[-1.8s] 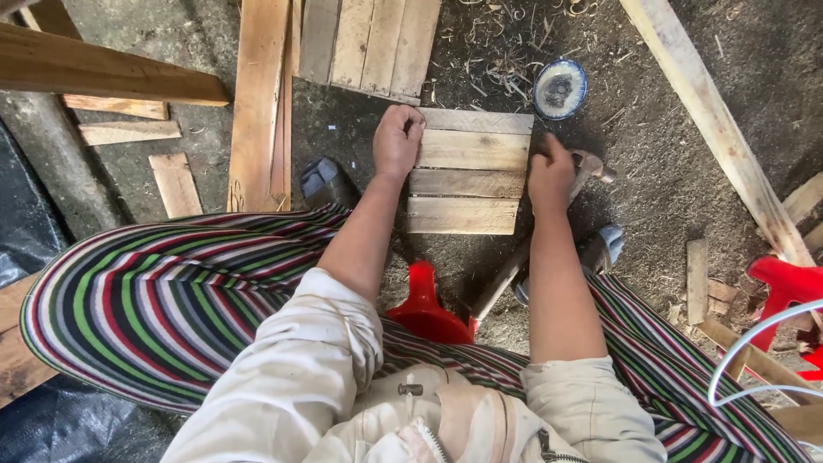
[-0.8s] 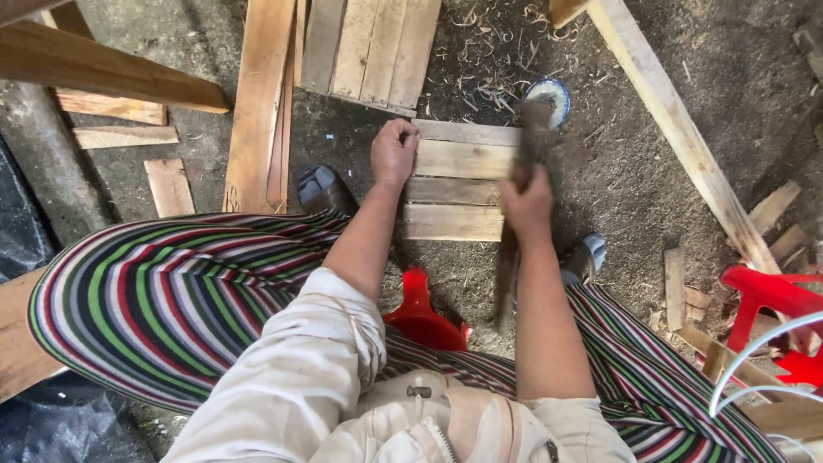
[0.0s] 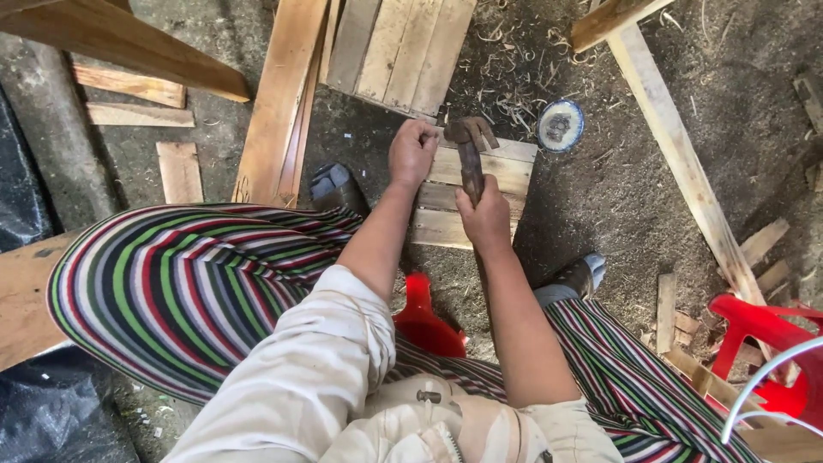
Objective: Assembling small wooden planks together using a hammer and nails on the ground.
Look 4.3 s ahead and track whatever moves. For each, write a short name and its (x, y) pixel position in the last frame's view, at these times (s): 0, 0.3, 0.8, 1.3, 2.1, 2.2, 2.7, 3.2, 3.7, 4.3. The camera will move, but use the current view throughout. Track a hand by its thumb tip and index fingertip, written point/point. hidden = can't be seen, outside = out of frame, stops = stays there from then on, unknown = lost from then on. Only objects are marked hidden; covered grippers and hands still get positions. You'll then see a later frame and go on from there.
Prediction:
claw hammer with long wooden handle: (476, 203) (476, 201) (467, 195) (468, 192) (468, 191) (467, 192) (472, 192) (477, 189) (486, 194) (513, 219)
right hand: (455, 193)/(473, 186) (455, 193)/(472, 186) (446, 189)/(465, 180) (452, 185)/(470, 178) (449, 185)/(467, 178) (450, 188)/(467, 182) (456, 188)/(473, 182) (457, 183)/(476, 179) (464, 185)/(483, 181) (492, 186)/(508, 186)

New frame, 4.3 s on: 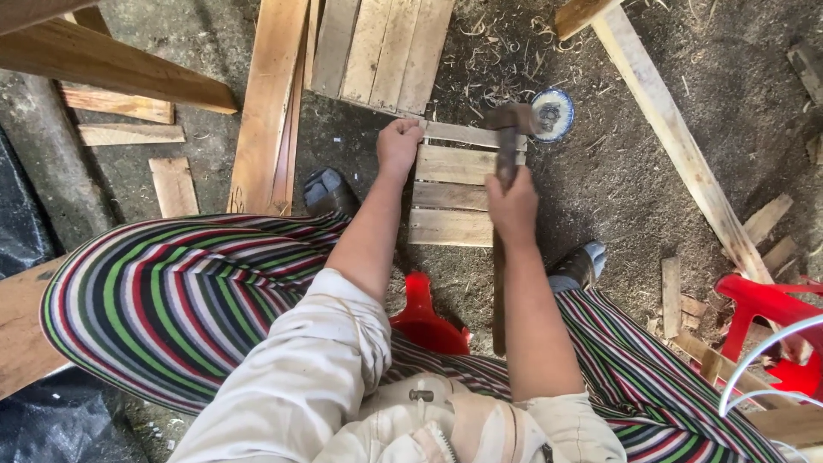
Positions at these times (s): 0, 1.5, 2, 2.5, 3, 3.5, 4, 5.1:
claw hammer with long wooden handle: (503, 212) (500, 201) (478, 185) (463, 134) (473, 134) (497, 141) (522, 168) (467, 138)
thin narrow wooden slat: (473, 136) (378, 77) (376, 75) (372, 80) (374, 79) (375, 82) (404, 60) (374, 87)
left hand: (420, 134)/(418, 124) (318, 96)/(317, 72) (324, 83)/(311, 77) (400, 75)/(399, 77) (408, 62)/(403, 73) (401, 87)/(395, 69) (413, 41)/(421, 41) (398, 86)/(397, 84)
right hand: (481, 181)/(498, 180) (488, 161)/(499, 169) (456, 157)/(474, 156) (444, 121)/(458, 121) (449, 124)/(471, 118) (476, 124)/(496, 125) (515, 129)/(519, 140) (447, 131)/(466, 126)

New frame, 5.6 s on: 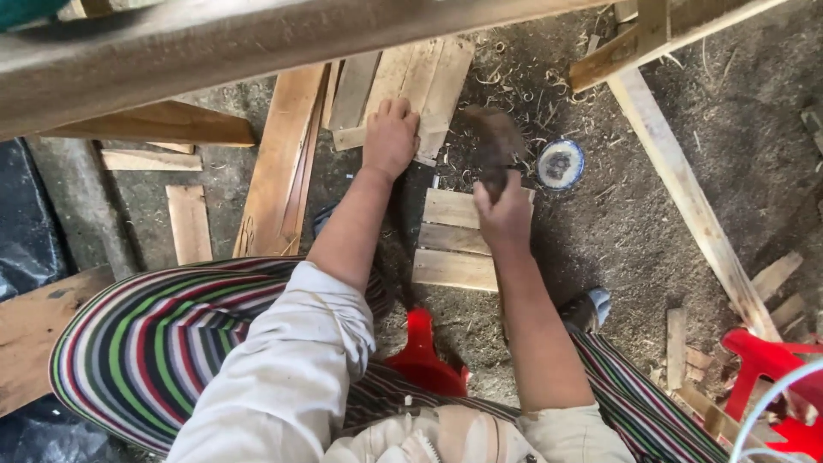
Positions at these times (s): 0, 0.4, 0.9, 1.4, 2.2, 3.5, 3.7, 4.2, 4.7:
claw hammer with long wooden handle: (496, 195) (552, 243) (579, 282) (567, 283) (564, 285) (542, 281) (538, 275) (529, 271) (526, 270)
thin narrow wooden slat: (390, 132) (440, 142) (503, 206) (484, 195) (478, 193) (472, 187) stops
left hand: (415, 138)/(413, 126) (451, 134)/(456, 119) (520, 193)/(532, 189) (498, 209)/(504, 191) (497, 204)/(503, 194) (492, 198)/(499, 187) (505, 199)/(510, 186) (501, 190)/(507, 183) (506, 192)/(512, 183)
right hand: (470, 185)/(490, 181) (569, 196)/(569, 201) (628, 239)/(617, 242) (607, 237)/(600, 240) (599, 242)/(593, 248) (556, 242)/(561, 245) (547, 239)/(560, 239) (534, 237)/(545, 233) (531, 236)/(542, 231)

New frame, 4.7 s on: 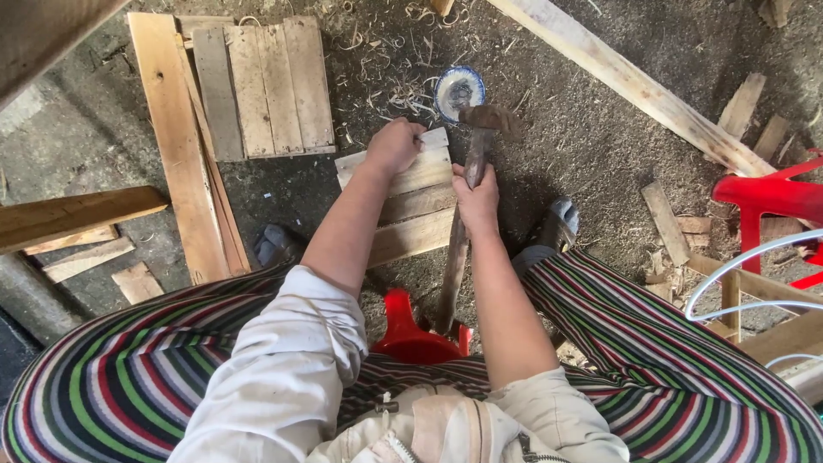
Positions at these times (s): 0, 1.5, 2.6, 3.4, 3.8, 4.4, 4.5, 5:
claw hammer with long wooden handle: (464, 212) (470, 215) (467, 207) (472, 229) (470, 228) stops
left hand: (419, 145)/(424, 134) (415, 149)/(414, 147) (416, 147)/(416, 145) (432, 152)/(429, 146) (431, 155)/(429, 150) stops
right hand: (453, 178)/(463, 168) (457, 191)/(472, 182) (455, 205)/(469, 193) (457, 198)/(463, 194) (454, 197)/(461, 193) stops

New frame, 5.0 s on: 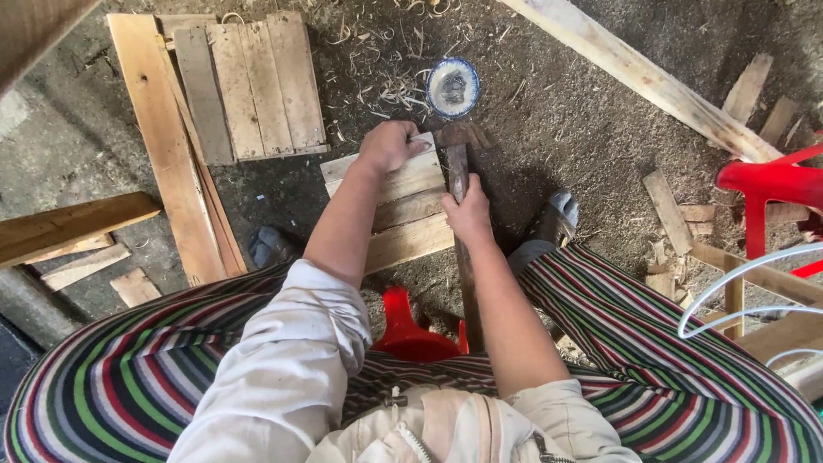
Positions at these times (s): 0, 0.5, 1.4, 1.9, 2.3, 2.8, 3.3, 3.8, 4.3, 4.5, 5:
claw hammer with long wooden handle: (460, 219) (477, 197) (530, 188) (577, 133) (448, 88) (474, 86) (452, 83) (477, 80) (491, 69) stops
left hand: (423, 147)/(417, 147) (415, 149)/(413, 145) (423, 203)/(396, 149) stops
right hand: (442, 197)/(456, 185) (461, 194)/(479, 183) (515, 152)/(522, 139) (483, 154)/(495, 140) (417, 153)/(428, 140) (430, 141)/(441, 131) (424, 118)/(433, 108) (450, 100)/(463, 87) (463, 86)/(474, 75) (465, 86)/(480, 76) (470, 84)/(479, 82)

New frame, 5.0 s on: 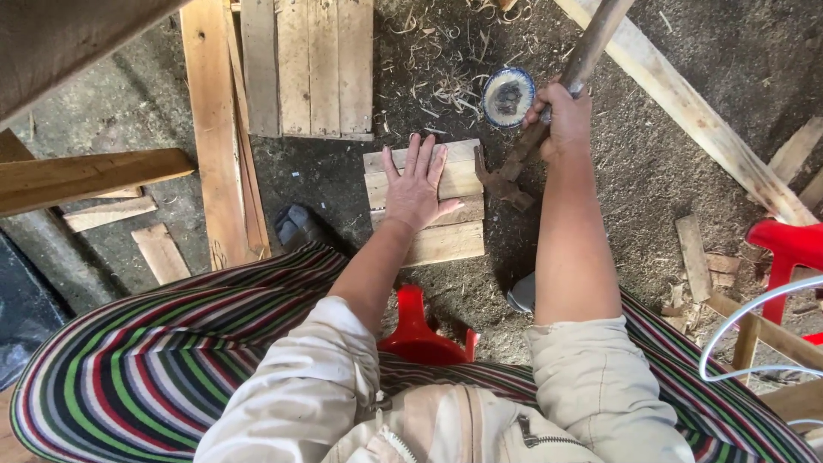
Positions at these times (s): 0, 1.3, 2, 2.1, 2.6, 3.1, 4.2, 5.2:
claw hammer with long wooden handle: (568, 85) (573, 113) (585, 237) (582, 251) (574, 275) (511, 284) (514, 193) (508, 216)
left hand: (463, 201)/(444, 146) (460, 203)/(444, 146) (431, 150)/(437, 143) (434, 151)/(439, 145) (440, 155)/(445, 139) stops
right hand: (537, 94)/(547, 93) (537, 136)/(551, 131) (526, 226)/(541, 208) (526, 246)/(537, 219) (546, 227)/(545, 212) (511, 241)/(535, 211) (502, 205)/(520, 155) (495, 223)/(518, 181)

